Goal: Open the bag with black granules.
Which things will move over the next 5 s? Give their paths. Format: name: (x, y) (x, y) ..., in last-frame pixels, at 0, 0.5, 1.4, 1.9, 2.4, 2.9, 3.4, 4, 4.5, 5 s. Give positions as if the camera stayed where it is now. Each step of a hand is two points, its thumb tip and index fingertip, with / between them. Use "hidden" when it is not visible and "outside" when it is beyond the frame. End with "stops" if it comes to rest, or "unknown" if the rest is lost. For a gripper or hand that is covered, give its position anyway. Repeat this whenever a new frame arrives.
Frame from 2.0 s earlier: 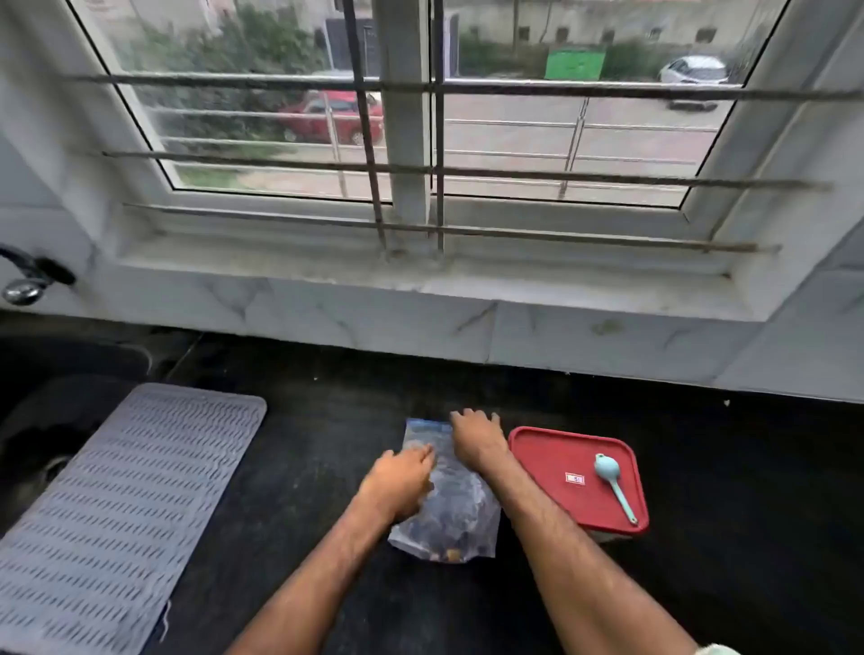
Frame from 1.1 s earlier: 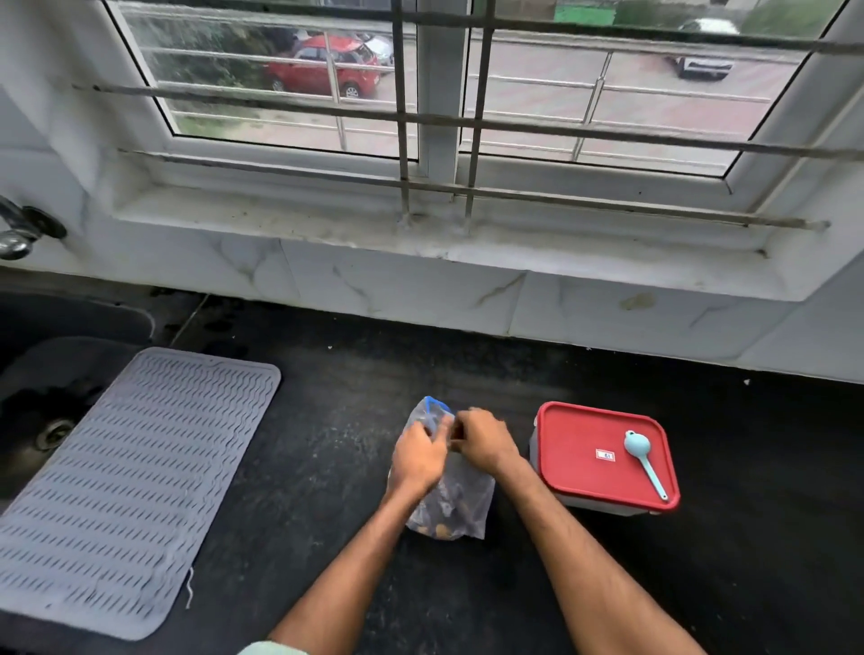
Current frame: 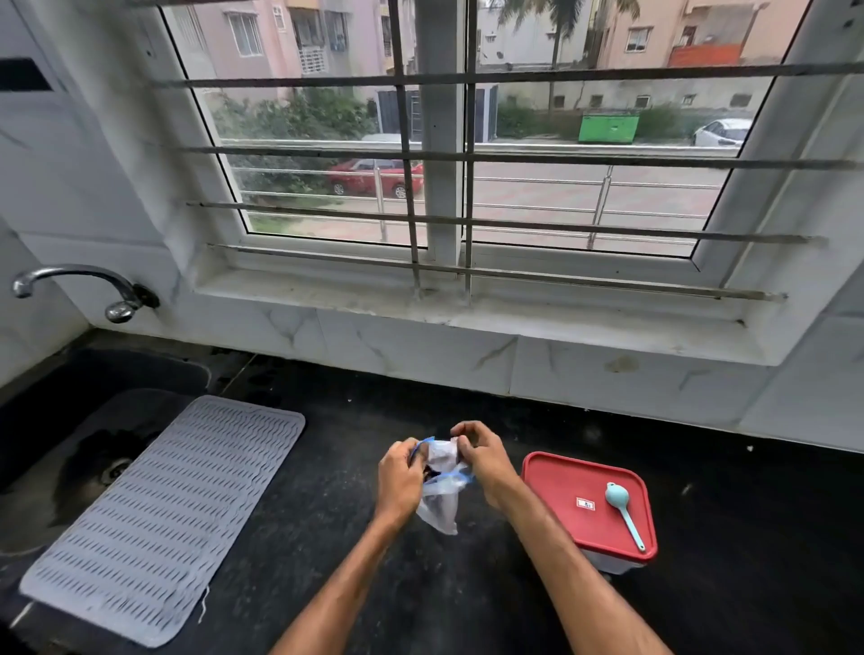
blue-zip plastic bag of black granules: (440, 483) (429, 462) (442, 465) (446, 485) (445, 492) (439, 482) (433, 475) (441, 480) (438, 474) (440, 494)
left hand: (424, 448)/(428, 459) (417, 428)/(428, 441) (424, 435)/(439, 455) (445, 482)/(434, 469) (450, 514)/(432, 472) (412, 482)/(418, 465) (406, 483)/(423, 469) (429, 481)/(435, 489) (432, 470)/(419, 471) (448, 474)/(431, 441)
right hand: (460, 443)/(452, 440) (431, 452)/(432, 438) (438, 454)/(447, 446) (455, 453)/(466, 475) (447, 476)/(456, 480) (451, 472)/(456, 476) (458, 483)/(448, 478) (472, 481)/(463, 477) (464, 476)/(452, 468) (457, 475)/(452, 457)

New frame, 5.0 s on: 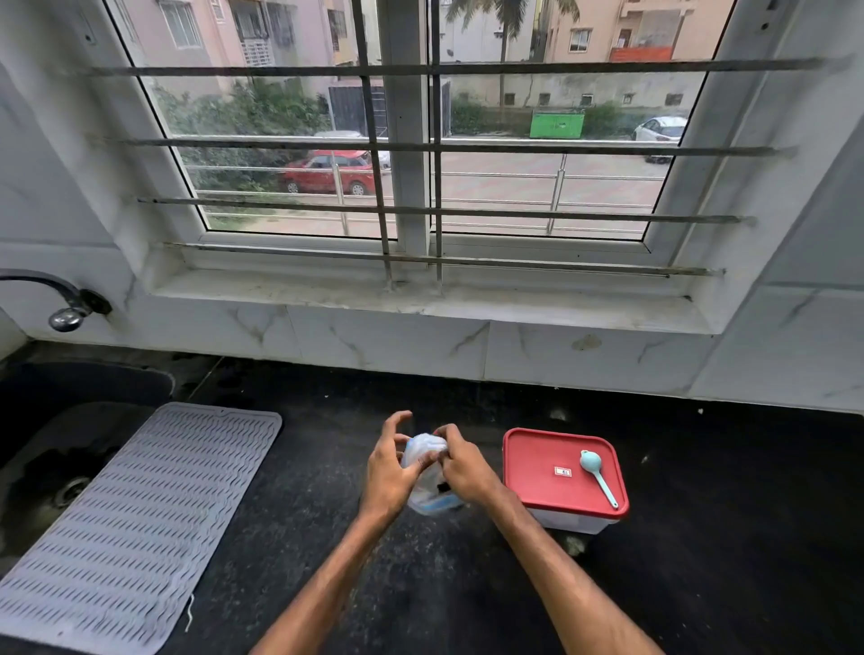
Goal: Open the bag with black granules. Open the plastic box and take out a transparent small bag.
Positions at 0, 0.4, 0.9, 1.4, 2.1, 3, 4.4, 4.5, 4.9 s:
blue-zip plastic bag of black granules: (428, 475) (431, 474) (422, 479) (425, 478) (415, 483) (411, 473) (406, 483) stops
light blue spoon: (597, 474) (597, 474) (597, 474) (597, 474) (597, 474) (597, 474) (634, 441) (650, 456) (650, 515)
red plastic lid: (563, 471) (563, 471) (563, 471) (563, 471) (563, 471) (563, 471) (562, 487) (558, 492) (567, 505)
clear plastic box: (567, 520) (567, 520) (567, 520) (567, 520) (567, 520) (567, 520) (559, 535) (557, 543) (571, 555)
left hand: (435, 455)/(416, 425) (412, 433)/(405, 447) (397, 463)/(412, 463) (410, 466)/(404, 458) (395, 469)/(397, 472) (382, 467)/(378, 456) (509, 539)/(532, 528) (508, 552)/(531, 540) (552, 582)/(520, 458)
right hand: (443, 456)/(436, 440) (450, 466)/(449, 470) (438, 463)/(438, 474) (439, 461)/(441, 477) (427, 486)/(436, 479) (434, 477)/(440, 462) (630, 450)/(636, 424) (649, 466)/(653, 446) (651, 522)/(655, 490)

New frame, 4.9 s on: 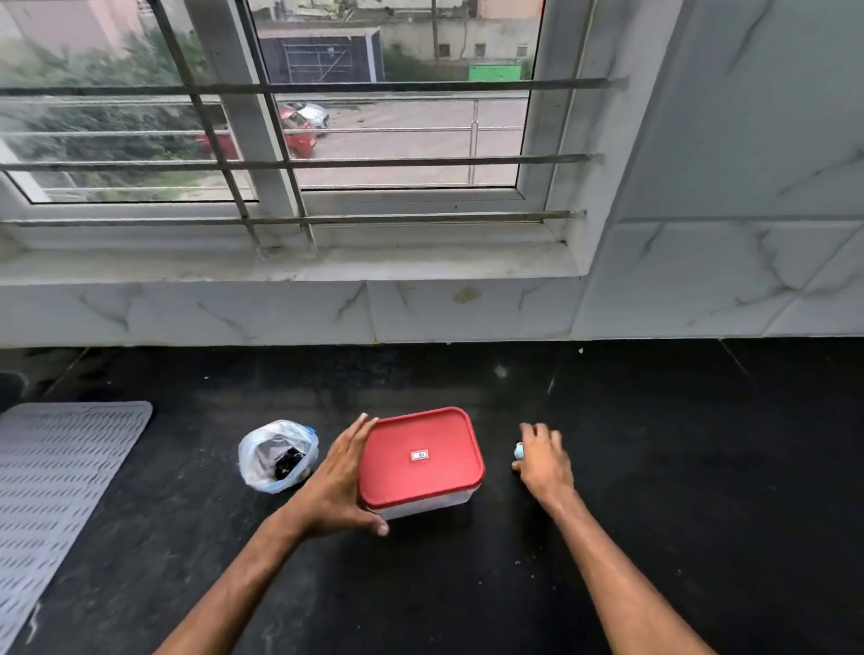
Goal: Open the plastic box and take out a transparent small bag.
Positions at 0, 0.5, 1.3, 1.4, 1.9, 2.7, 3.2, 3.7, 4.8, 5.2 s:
red plastic lid: (420, 455) (424, 448) (402, 413) (422, 383) (511, 383) (508, 392) stops
clear plastic box: (424, 502) (454, 491) (397, 470) (408, 467) (418, 462) (440, 439) (438, 435) (435, 434) stops
left hand: (395, 531)/(374, 416) (388, 510)/(353, 425) (377, 518)/(369, 423) (376, 518)/(368, 420) (398, 509)/(372, 410) (425, 475)/(394, 391) stops
right hand: (519, 460)/(524, 429) (358, 506)/(371, 442) (390, 404)/(386, 404) (433, 374)/(426, 372) (563, 387)/(548, 385) (489, 411)/(495, 383) (445, 461)/(440, 462) (441, 464)/(438, 461) (428, 454)/(425, 460) (445, 459)/(435, 459)

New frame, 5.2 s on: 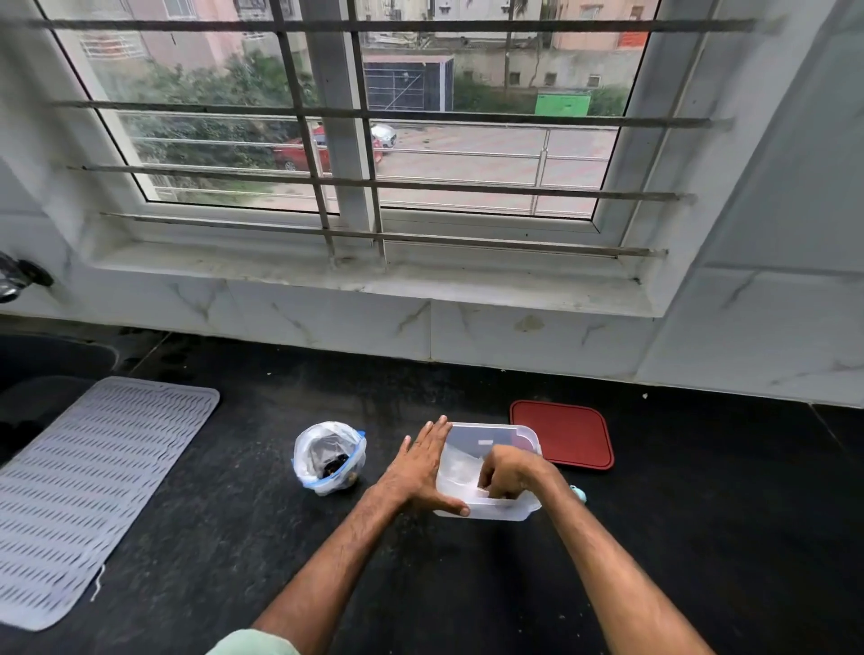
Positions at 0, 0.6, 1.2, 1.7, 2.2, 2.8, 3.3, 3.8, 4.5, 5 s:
clear plastic box: (486, 469) (497, 483) (497, 483) (497, 483) (497, 483) (497, 483) (497, 483) (497, 483) (497, 483) (479, 456)
small transparent bag: (473, 483) (456, 430) (450, 439) (454, 448) (446, 436) (437, 441) (426, 432) (410, 428) (407, 464) (424, 518)
left hand: (469, 507)/(447, 417) (465, 427)/(460, 442) (446, 439)/(448, 453) (442, 449)/(432, 459) (448, 444)/(447, 442) (480, 462)/(445, 404) (443, 435)/(432, 425) (443, 434)/(414, 424) (432, 469)/(408, 454) (456, 523)/(422, 503)
right hand: (495, 491)/(483, 489) (455, 440)/(465, 443) (451, 447)/(453, 451) (477, 428)/(480, 430) (457, 437)/(452, 434) (444, 425)/(434, 424) (433, 427)/(432, 434) (422, 445)/(415, 439) (411, 471)/(404, 463) (453, 482)/(450, 479)

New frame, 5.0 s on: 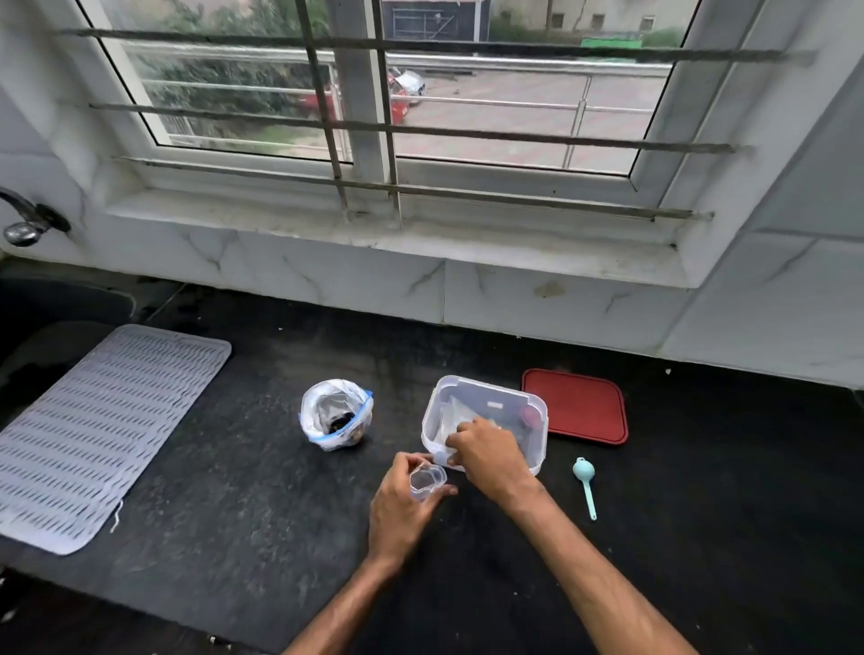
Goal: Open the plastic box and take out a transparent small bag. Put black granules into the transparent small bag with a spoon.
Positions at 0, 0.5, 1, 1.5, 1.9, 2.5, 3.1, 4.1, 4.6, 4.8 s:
blue-zip plastic bag of black granules: (336, 413) (336, 413) (336, 413) (336, 413) (339, 416) (334, 446) (337, 451) (319, 453) (347, 430) (344, 432)
light blue spoon: (586, 483) (586, 483) (585, 469) (568, 385) (358, 402) (330, 445) (335, 454) (332, 448) (401, 428) (412, 430)
left hand: (457, 489)/(425, 467) (470, 490)/(421, 444) (416, 444)/(384, 425) (313, 419)/(282, 418) (332, 423)/(313, 439) (331, 461)/(319, 455) (330, 460)/(330, 461) (310, 449)/(296, 433) (341, 436)/(322, 422) (342, 420)/(307, 389)
right hand: (457, 449)/(455, 445) (495, 439)/(498, 414) (571, 472)/(596, 464) (569, 384)/(570, 377) (371, 411)/(372, 404) (352, 454)/(352, 458) (354, 469)/(344, 482) (348, 450)/(350, 457) (419, 434)/(415, 437) (429, 435)/(426, 438)

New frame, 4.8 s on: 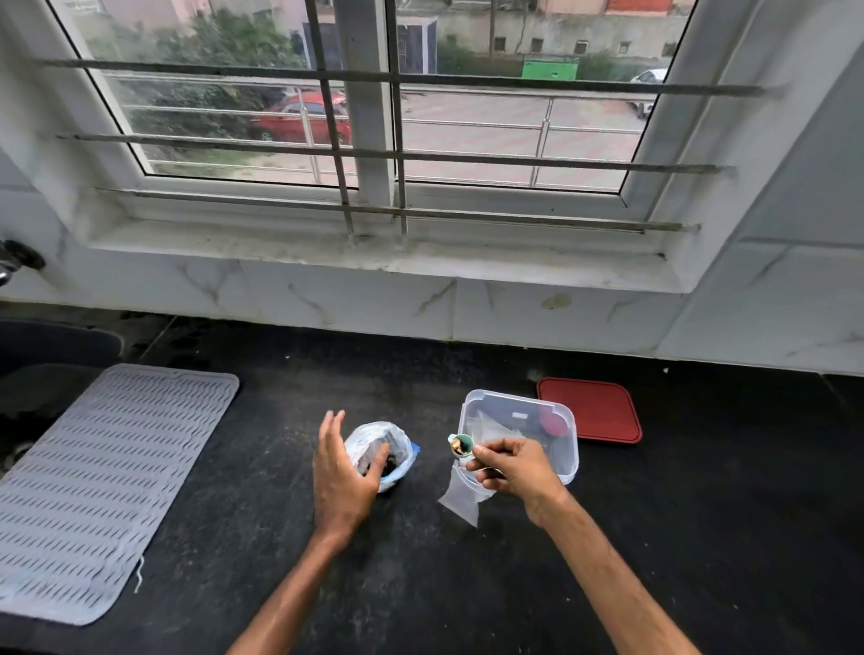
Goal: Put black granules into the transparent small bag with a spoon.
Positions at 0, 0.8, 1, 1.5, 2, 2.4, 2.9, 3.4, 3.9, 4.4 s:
blue-zip plastic bag of black granules: (382, 455) (382, 455) (382, 455) (382, 455) (382, 455) (382, 455) (367, 464) (373, 466) (383, 465) (383, 469)
light blue spoon: (467, 448) (494, 468) (492, 473) (489, 470) (493, 483) (495, 443) (381, 457) (384, 467) (390, 475) (383, 480)
small transparent bag: (464, 494) (477, 490) (475, 491) (475, 493) (477, 498) (480, 490) stops
left hand: (382, 445)/(341, 417) (504, 487)/(475, 467) (502, 490)/(474, 467) (506, 489)/(474, 465) (513, 500)/(477, 468) (496, 491)/(443, 454) (362, 473)/(345, 484) (372, 472)/(359, 465) (376, 471)/(369, 453) (374, 477)/(361, 454)
right hand: (477, 452)/(473, 455) (504, 469)/(508, 473) (495, 473)/(500, 474) (492, 476)/(496, 473) (496, 488)/(498, 482) (496, 451)/(500, 447) (390, 456)/(390, 456) (398, 472)/(394, 479) (400, 483)/(393, 493) (397, 486)/(387, 493)

